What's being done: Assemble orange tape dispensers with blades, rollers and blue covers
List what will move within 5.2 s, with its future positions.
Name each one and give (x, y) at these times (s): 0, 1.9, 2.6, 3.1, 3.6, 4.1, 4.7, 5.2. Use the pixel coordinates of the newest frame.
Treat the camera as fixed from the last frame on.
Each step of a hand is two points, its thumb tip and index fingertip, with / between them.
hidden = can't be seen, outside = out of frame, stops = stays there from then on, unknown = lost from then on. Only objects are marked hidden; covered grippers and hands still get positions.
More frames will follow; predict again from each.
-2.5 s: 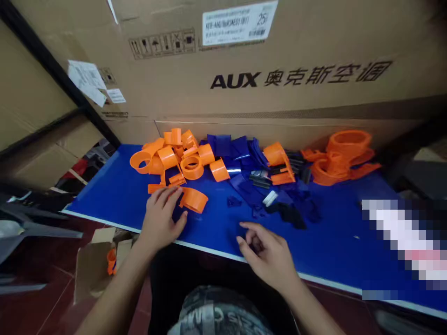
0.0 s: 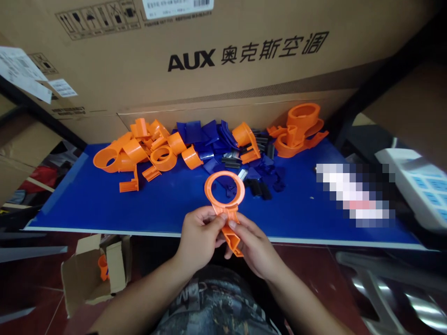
orange tape dispenser frame: (227, 205) (302, 183) (228, 125) (232, 135) (228, 137) stops
serrated metal blade: hidden hidden (198, 147) (208, 156) (206, 162) (215, 160) (210, 161) (216, 162)
left hand: (229, 211)/(228, 223) (245, 170)/(241, 173) (201, 146)/(197, 133) (206, 154)/(202, 154) (206, 157)/(203, 157) (210, 165)/(208, 160) (205, 163)/(204, 155) (209, 167)/(210, 162)
right hand: (226, 221)/(216, 213) (303, 201)/(307, 184) (229, 129)/(230, 123) (240, 132)/(235, 136) (238, 134)/(229, 142) stops

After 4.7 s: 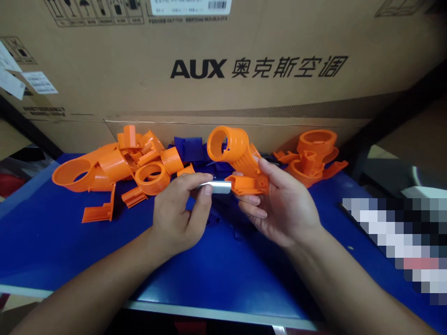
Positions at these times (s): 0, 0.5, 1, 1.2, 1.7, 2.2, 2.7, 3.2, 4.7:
orange tape dispenser frame: (239, 158) (239, 159) (239, 159) (239, 159) (241, 156) (245, 154) (252, 146) (249, 149) (254, 153)
serrated metal blade: (217, 187) (227, 190) (229, 193) (229, 195) (227, 197) (227, 197) (228, 199) (231, 203) (245, 200)
left hand: (209, 190)/(209, 178) (216, 196)/(220, 190) (215, 198)/(217, 193) (216, 199)/(218, 196) (214, 196)/(215, 198) (215, 195)/(216, 200) (213, 194)/(215, 201) (213, 199)/(220, 207) (229, 219)/(243, 197)
right hand: (256, 153)/(245, 166) (255, 154)/(246, 163) (255, 156)/(244, 166) (255, 159)/(244, 165) (258, 156)/(247, 155) (261, 155)/(249, 151) (267, 157)/(257, 142) (258, 163)/(252, 147) (266, 164)/(256, 154)

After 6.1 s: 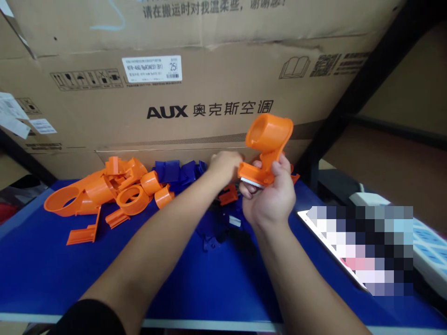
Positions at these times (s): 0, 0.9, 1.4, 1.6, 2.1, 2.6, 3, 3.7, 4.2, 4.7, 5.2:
orange tape dispenser frame: (268, 145) (204, 171) (188, 177) (185, 180) (183, 181) (182, 182) (184, 180) (182, 184) stops
serrated metal blade: (251, 182) (203, 213) (195, 218) (194, 219) (196, 221) (194, 221) (197, 220) (196, 224) stops
black plastic roller piece: hidden (177, 203) (189, 212) (187, 214) (190, 216) (190, 216) (192, 215) (191, 217) stops
left hand: (249, 161)/(245, 160) (175, 205)/(171, 197) (189, 215)/(183, 212) (189, 218)/(181, 212) (189, 224)/(188, 217) (187, 220)/(191, 212) (188, 221)/(190, 210) (187, 218)/(190, 211) (186, 221)/(191, 213) (189, 222)/(189, 209) (189, 223)/(189, 212)
right hand: (272, 158)/(272, 152) (213, 178)/(209, 169) (197, 189)/(197, 176) (194, 192)/(193, 180) (195, 194)/(194, 183) (193, 194)/(191, 183) (198, 190)/(194, 180) (195, 197)/(192, 184) (196, 194)/(193, 183) (196, 192)/(193, 181) (193, 195)/(191, 183)

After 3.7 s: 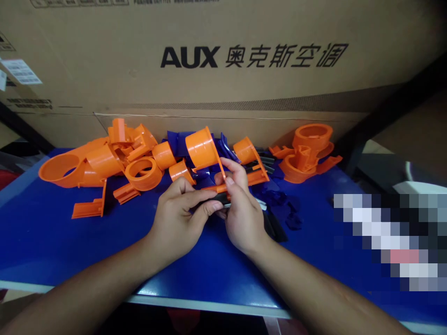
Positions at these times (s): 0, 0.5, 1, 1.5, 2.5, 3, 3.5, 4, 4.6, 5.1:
orange tape dispenser frame: (209, 158) (210, 156) (212, 152) (209, 155) (308, 105) (326, 100) (301, 110) (218, 150) (220, 151) (226, 147)
serrated metal blade: (226, 207) (226, 206) (230, 205) (228, 208) (285, 165) (302, 157) (291, 164) (230, 190) (223, 194) (222, 193)
black plastic roller piece: (221, 199) (221, 199) (222, 199) (221, 200) (290, 156) (307, 149) (297, 155) (231, 182) (224, 187) (224, 186)
small blue end cap: hidden hidden hidden hidden hidden hidden hidden (198, 179) (203, 181) (207, 182)
left hand: (216, 199)/(220, 192) (214, 203)/(221, 194) (220, 205)/(222, 189) (220, 206)/(221, 193) (269, 212)/(263, 212) (284, 198)/(283, 199) (244, 162)/(243, 173) (187, 170)/(195, 186) (203, 169)/(205, 185) (210, 177)/(211, 175)
right hand: (227, 174)/(220, 159) (229, 172)/(221, 157) (232, 169)/(224, 155) (227, 172)/(219, 158) (290, 145)/(308, 112) (313, 138)/(327, 110) (297, 146)/(307, 122) (227, 172)/(226, 158) (222, 176)/(225, 155) (225, 177)/(231, 153)

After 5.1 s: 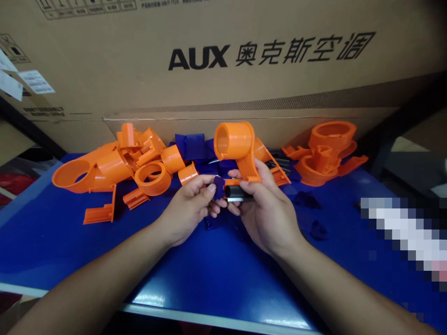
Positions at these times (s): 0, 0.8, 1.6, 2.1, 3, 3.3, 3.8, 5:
orange tape dispenser frame: (239, 151) (241, 150) (219, 162) (226, 157) (215, 162) (215, 160) (237, 147) (265, 145)
serrated metal blade: (236, 200) (241, 199) (238, 204) (238, 202) (232, 223) (236, 220) (238, 210) hidden
black plastic roller piece: (238, 192) (243, 191) (239, 196) (239, 195) (231, 213) (234, 211) (236, 202) (246, 186)
small blue end cap: (219, 188) (215, 180) (223, 196) (221, 195) (217, 213) (220, 208) (226, 196) hidden
left hand: (222, 182)/(222, 180) (218, 183)/(228, 187) (209, 197)/(239, 177) (228, 208)/(236, 173) (224, 215)/(236, 193) (228, 218)/(235, 191) (242, 227)/(240, 179) (199, 121)/(191, 113)
right hand: (239, 182)/(244, 156) (243, 180)/(248, 165) (234, 185)/(230, 169) (237, 186)/(232, 163) (230, 202)/(225, 172) (233, 198)/(227, 169) (236, 192)/(241, 157) (270, 146)/(247, 153)

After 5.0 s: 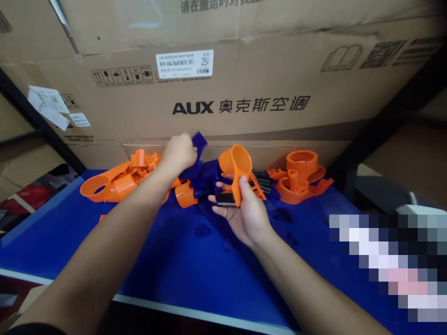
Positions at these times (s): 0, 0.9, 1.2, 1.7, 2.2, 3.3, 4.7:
orange tape dispenser frame: (237, 168) (211, 175) (202, 176) (204, 180) (191, 193) (184, 208) (179, 212)
large blue cover plate: (196, 147) (188, 182) (184, 200) (184, 193) (186, 219) (174, 218) (195, 240)
right hand: (239, 170)/(227, 174) (202, 205)/(220, 183) (195, 212)/(207, 191) (205, 202)/(214, 189) (197, 217)/(200, 209) (179, 236)/(186, 225) (179, 243)/(188, 240)

